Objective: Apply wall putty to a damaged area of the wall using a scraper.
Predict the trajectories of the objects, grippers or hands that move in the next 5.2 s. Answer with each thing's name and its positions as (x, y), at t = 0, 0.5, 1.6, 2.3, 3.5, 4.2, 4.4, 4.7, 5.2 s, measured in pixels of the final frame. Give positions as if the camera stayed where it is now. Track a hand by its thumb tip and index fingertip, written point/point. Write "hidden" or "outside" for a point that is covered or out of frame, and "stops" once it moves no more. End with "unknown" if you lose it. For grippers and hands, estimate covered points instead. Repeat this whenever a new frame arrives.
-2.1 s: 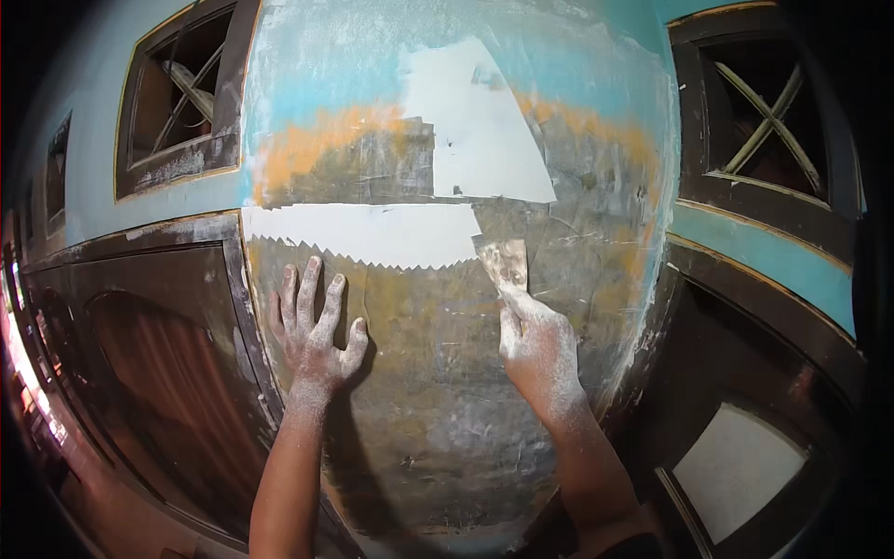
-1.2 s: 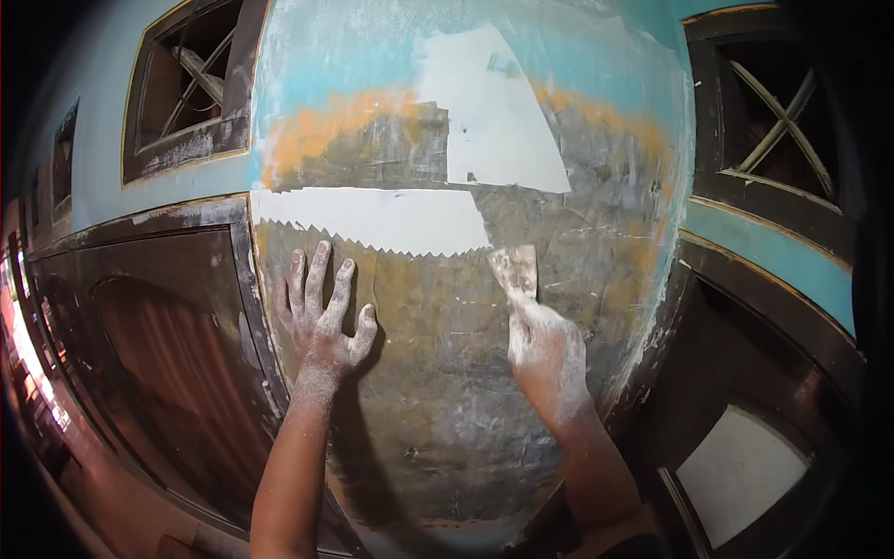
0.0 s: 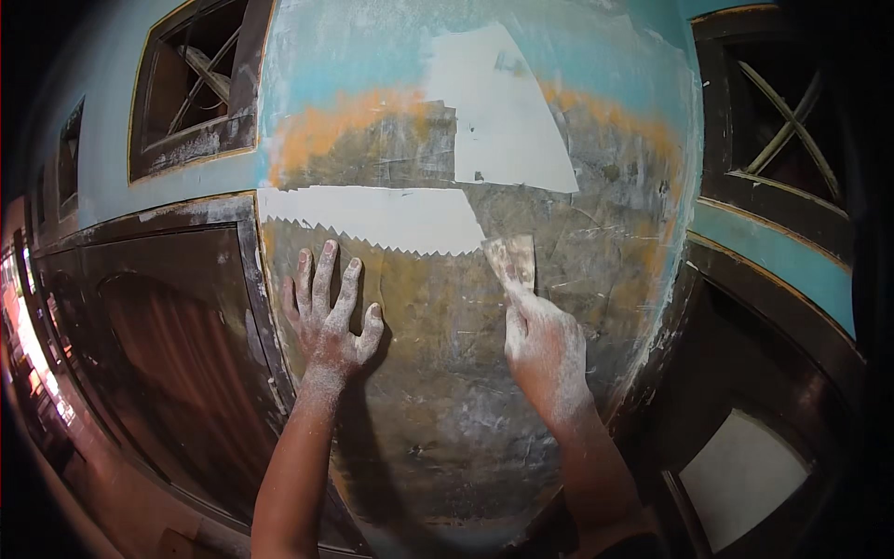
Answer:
metal putty scraper: (517, 273) (503, 242) (500, 258) (491, 239) (506, 288) (487, 247) (481, 237) (476, 224) (471, 222)
right hand: (517, 314)/(508, 281) (504, 287)/(498, 262) (503, 301)/(495, 278) (490, 279)/(484, 251) (502, 326)/(497, 295) (488, 292)/(481, 261) (484, 281)/(476, 248) (475, 265)/(468, 236) (470, 265)/(465, 241)

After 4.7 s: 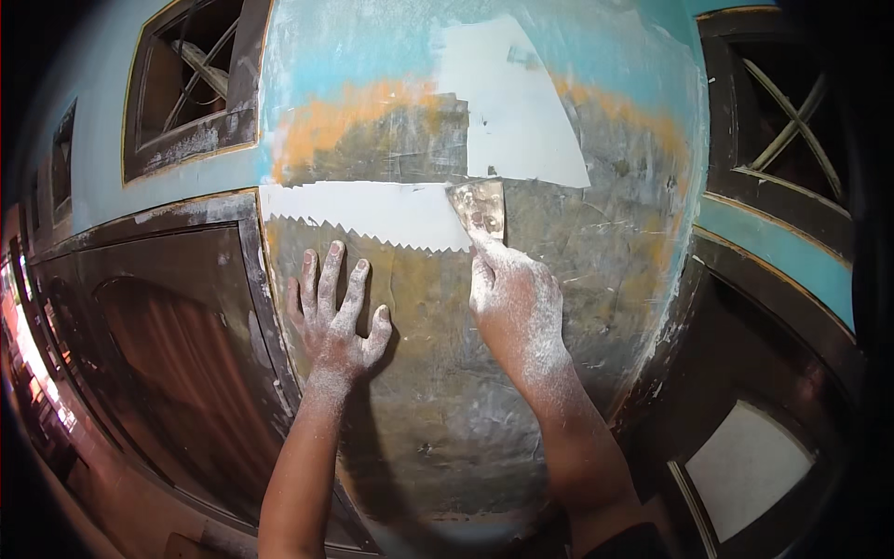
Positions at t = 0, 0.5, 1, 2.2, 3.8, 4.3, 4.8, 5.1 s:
metal putty scraper: (483, 221) (478, 219) (488, 269) (305, 277) (285, 251) (284, 237) (279, 229) (276, 232)
left hand: (375, 306)/(359, 261) (379, 309)/(365, 265) (421, 314)/(407, 274) (307, 312)/(302, 269) (276, 296)/(289, 240) (274, 281)/(286, 237) (271, 278)/(284, 224) (265, 269)/(279, 226)
right hand: (484, 263)/(476, 233) (479, 262)/(472, 238) (482, 303)/(489, 256) (518, 192)/(503, 138) (542, 191)/(527, 140) stops

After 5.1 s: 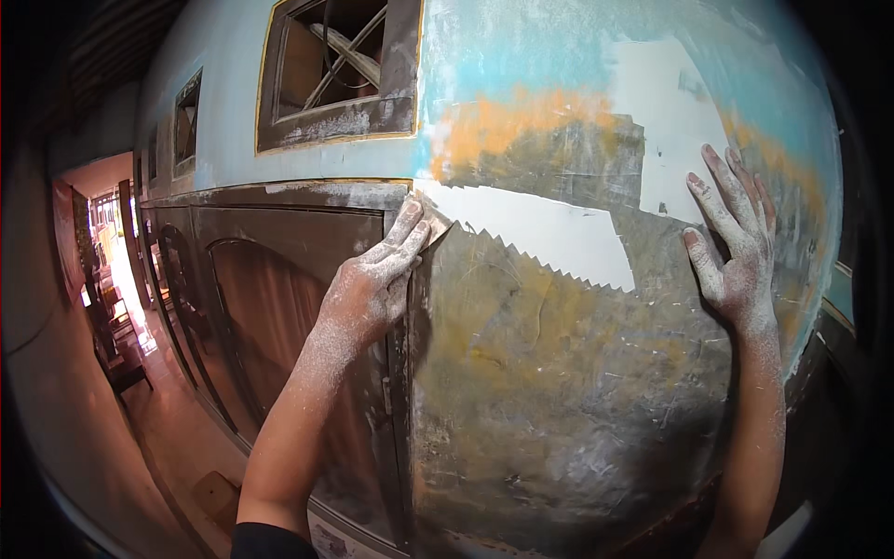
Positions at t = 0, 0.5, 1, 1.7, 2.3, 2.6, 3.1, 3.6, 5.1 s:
metal putty scraper: (422, 228) (423, 220) (423, 218) (421, 228) (424, 224) (425, 214) (425, 203) (424, 201) (428, 228)
left hand: (403, 264)/(426, 223) (399, 257)/(426, 217) (395, 252)/(427, 211) (395, 264)/(430, 223) (401, 260)/(426, 221) (394, 249)/(423, 212) (374, 233)/(421, 204) (381, 236)/(425, 206) (403, 262)/(438, 222)

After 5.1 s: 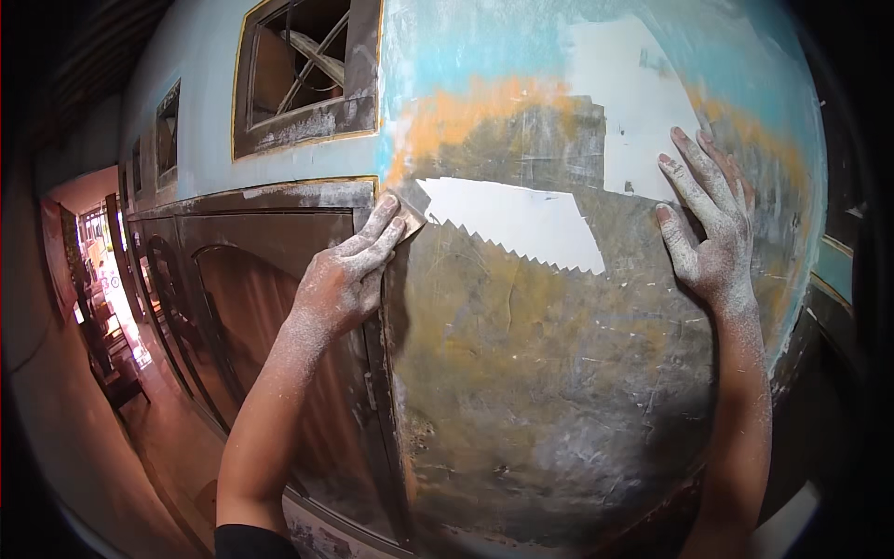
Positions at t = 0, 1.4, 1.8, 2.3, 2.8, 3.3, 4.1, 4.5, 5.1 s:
metal putty scraper: (398, 224) (420, 232) (418, 229) (418, 215) (422, 207) (423, 192) (419, 230) stops
left hand: (376, 259)/(407, 217) (401, 271)/(421, 232) (400, 266)/(422, 225) (390, 251)/(420, 211) (395, 240)/(418, 206) (384, 227)/(422, 194) (391, 268)/(428, 225) (397, 268)/(429, 224) (410, 274)/(430, 230)

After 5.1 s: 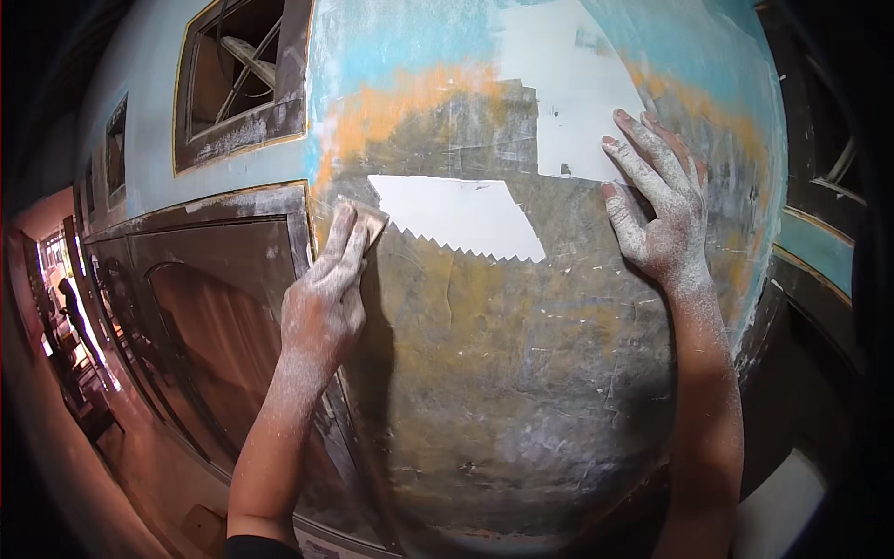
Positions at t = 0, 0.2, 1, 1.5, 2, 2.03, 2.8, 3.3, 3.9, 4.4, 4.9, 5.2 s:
metal putty scraper: (359, 229) (359, 246) (366, 231) (368, 239) (375, 251) (374, 255) (385, 234) (388, 256) (395, 249) (403, 249) (411, 249) (420, 252)
left hand: (350, 276)/(365, 230) (353, 278)/(368, 233) (357, 275)/(373, 226) (365, 278)/(376, 230) (372, 284)/(384, 236) (371, 286)/(384, 238) (377, 283)/(390, 233) (382, 294)/(396, 245) (386, 296)/(403, 242) (393, 299)/(409, 244) (405, 296)/(416, 250) (412, 303)/(427, 247)

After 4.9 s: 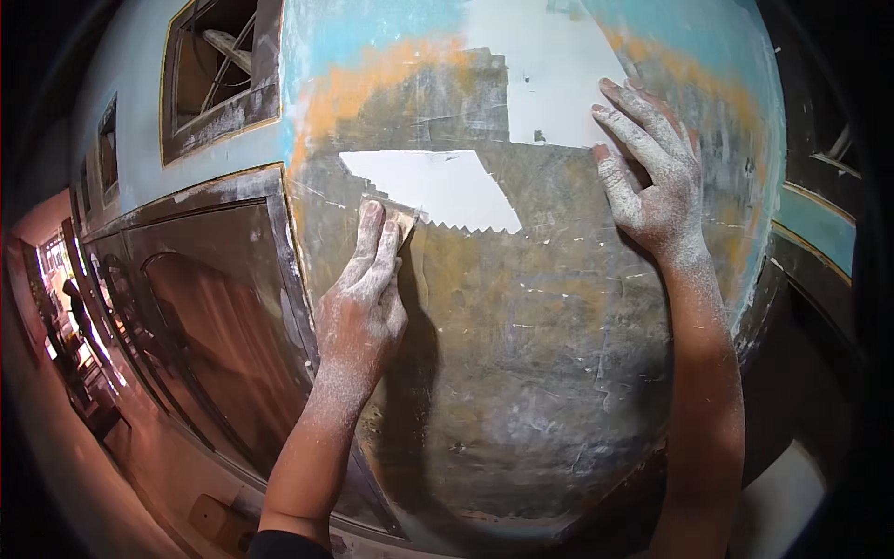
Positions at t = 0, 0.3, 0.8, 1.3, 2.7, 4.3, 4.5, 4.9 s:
metal putty scraper: (388, 226) (397, 229) (412, 232) (423, 235) (446, 252) (478, 249) (483, 257) (476, 250)
left hand: (384, 274)/(393, 227) (391, 281)/(404, 223) (402, 283)/(414, 234) (414, 286)/(425, 239) (443, 300)/(452, 246) (487, 294)/(485, 242) stops

